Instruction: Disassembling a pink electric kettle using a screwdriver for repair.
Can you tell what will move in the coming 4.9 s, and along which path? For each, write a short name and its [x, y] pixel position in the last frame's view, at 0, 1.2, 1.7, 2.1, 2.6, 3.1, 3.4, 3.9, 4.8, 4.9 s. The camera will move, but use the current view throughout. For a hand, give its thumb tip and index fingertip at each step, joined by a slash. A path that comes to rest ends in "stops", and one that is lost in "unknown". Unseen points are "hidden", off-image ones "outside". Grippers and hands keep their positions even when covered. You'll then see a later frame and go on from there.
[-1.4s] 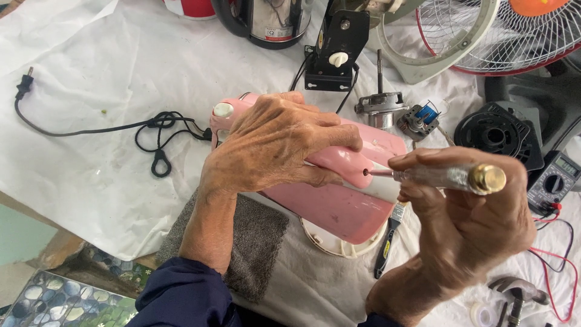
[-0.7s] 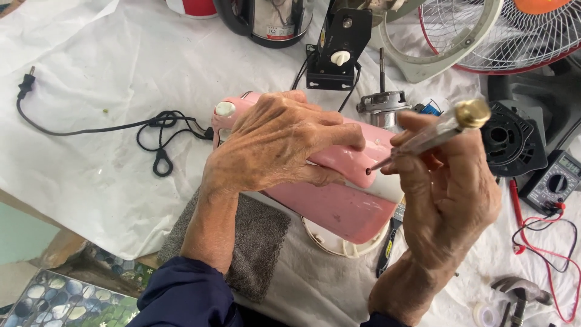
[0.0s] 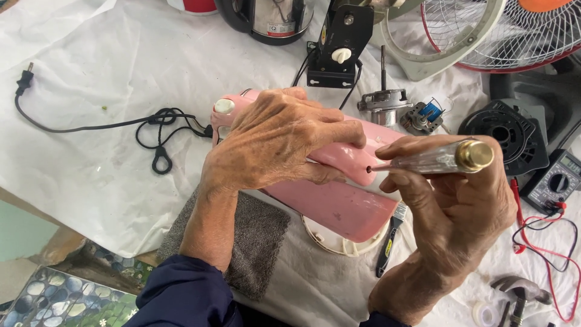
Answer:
clear-handled screwdriver with brass cap: [434, 161] [447, 151] [445, 150] [438, 151] [445, 141] [454, 150] [438, 155] [436, 141] [450, 155] [446, 154]
left hand: [346, 159]/[347, 145] [348, 168]/[348, 144] [348, 162]/[349, 144] [347, 164]/[350, 144] [346, 164]/[349, 145] [346, 160]/[351, 145] [353, 159]/[348, 144] [336, 153]/[348, 145] [333, 156]/[348, 144] [341, 156]/[347, 143]
right hand: [388, 165]/[422, 154] [416, 156]/[411, 138] [413, 160]/[413, 156] [412, 164]/[408, 135] [413, 163]/[415, 126] [410, 159]/[404, 138] [380, 161]/[403, 151] [389, 157]/[409, 153] [393, 155]/[412, 145] [392, 154]/[412, 148]

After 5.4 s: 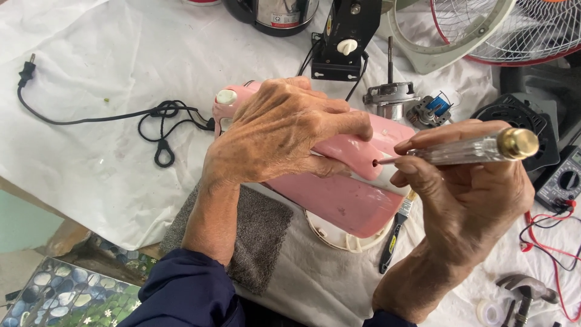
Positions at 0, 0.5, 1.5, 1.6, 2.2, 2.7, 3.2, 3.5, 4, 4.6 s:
clear-handled screwdriver with brass cap: [460, 152] [475, 143] [449, 149] [443, 142] [434, 149] [435, 145] [437, 139] [433, 131] [428, 131] [421, 129]
left hand: [346, 150]/[355, 136] [355, 150]/[355, 136] [349, 148]/[350, 136] [344, 145]/[352, 134] [355, 152]/[349, 135] [354, 162]/[349, 134] [353, 158]/[351, 135] [360, 162]/[348, 137] [358, 163]/[352, 138] [353, 153]/[363, 134]
right hand: [405, 156]/[427, 141] [419, 141]/[429, 138] [409, 161]/[425, 148] [412, 153]/[420, 144] [394, 162]/[415, 146] [404, 153]/[420, 136] [408, 145]/[415, 138] [398, 140]/[421, 145] [396, 139]/[423, 143] [394, 137]/[424, 145]

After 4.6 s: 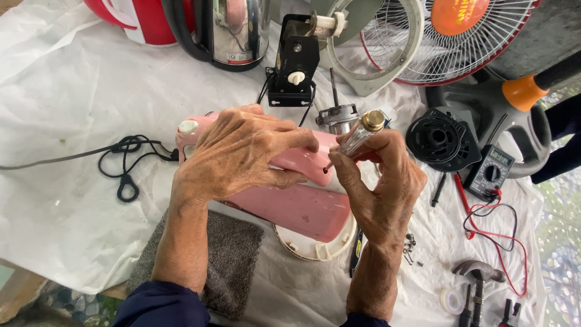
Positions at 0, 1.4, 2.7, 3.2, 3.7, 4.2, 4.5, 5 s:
pink electric kettle: [270, 173] [263, 175] [276, 142] [256, 184] [259, 166] [260, 158] [264, 156] [264, 151]
clear-handled screwdriver with brass cap: [355, 139] [368, 207] [330, 211] [346, 230] [348, 192] [348, 170] [347, 157] [346, 145]
left hand: [307, 164]/[312, 147] [296, 189]/[302, 157] [284, 169]/[273, 155] [299, 160]/[283, 138] [287, 119]/[288, 107] [297, 142]/[300, 130] [291, 138]/[305, 125] [316, 183]/[331, 136]
right hand: [336, 147]/[359, 151] [344, 231]/[358, 213] [322, 210]/[340, 217] [325, 240]/[342, 234] [326, 203]/[337, 204] [327, 183]/[329, 171] [327, 171]/[327, 158] [348, 162]/[339, 165]

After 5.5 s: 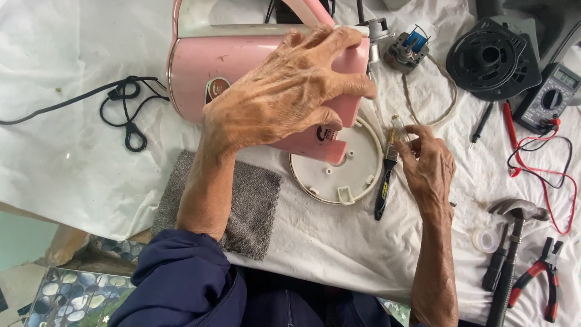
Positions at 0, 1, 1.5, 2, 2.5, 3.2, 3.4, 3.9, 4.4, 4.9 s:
pink electric kettle: [270, 82] [259, 83] [266, 85] [265, 93] [266, 88] [270, 99] [267, 98] [274, 85] [268, 97] [268, 97]
round white plastic kettle base cover: [337, 165] [382, 153] [411, 144] [403, 143] [406, 138] [407, 146] [401, 145] [400, 143] [392, 154] [401, 148]
left hand: [343, 114]/[367, 99] [335, 125]/[341, 107] [349, 131]/[362, 113] [333, 106]/[359, 80] [345, 100]/[371, 69] [360, 91]/[389, 60] [353, 82]/[386, 52] [374, 25]/outside outside outside
right hand: [396, 141]/[404, 133] [442, 132]/[449, 127] [463, 140]/[464, 128] [454, 139]/[452, 131] [444, 141]/[445, 132] [436, 142]/[437, 132] [434, 140]/[434, 132] [435, 141]/[433, 135] [430, 143]/[431, 135] [436, 141]/[435, 135]

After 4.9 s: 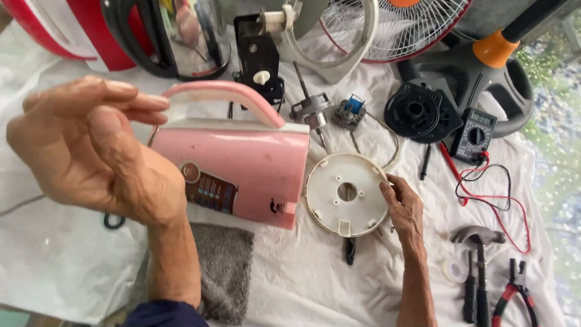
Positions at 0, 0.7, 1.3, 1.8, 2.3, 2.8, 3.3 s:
left hand: [98, 105]/[105, 84] [30, 122]/[52, 103] [40, 115]/[59, 102] [21, 121]/[49, 104] [18, 128]/[42, 108] [24, 131]/[33, 112] [23, 136]/[44, 107]

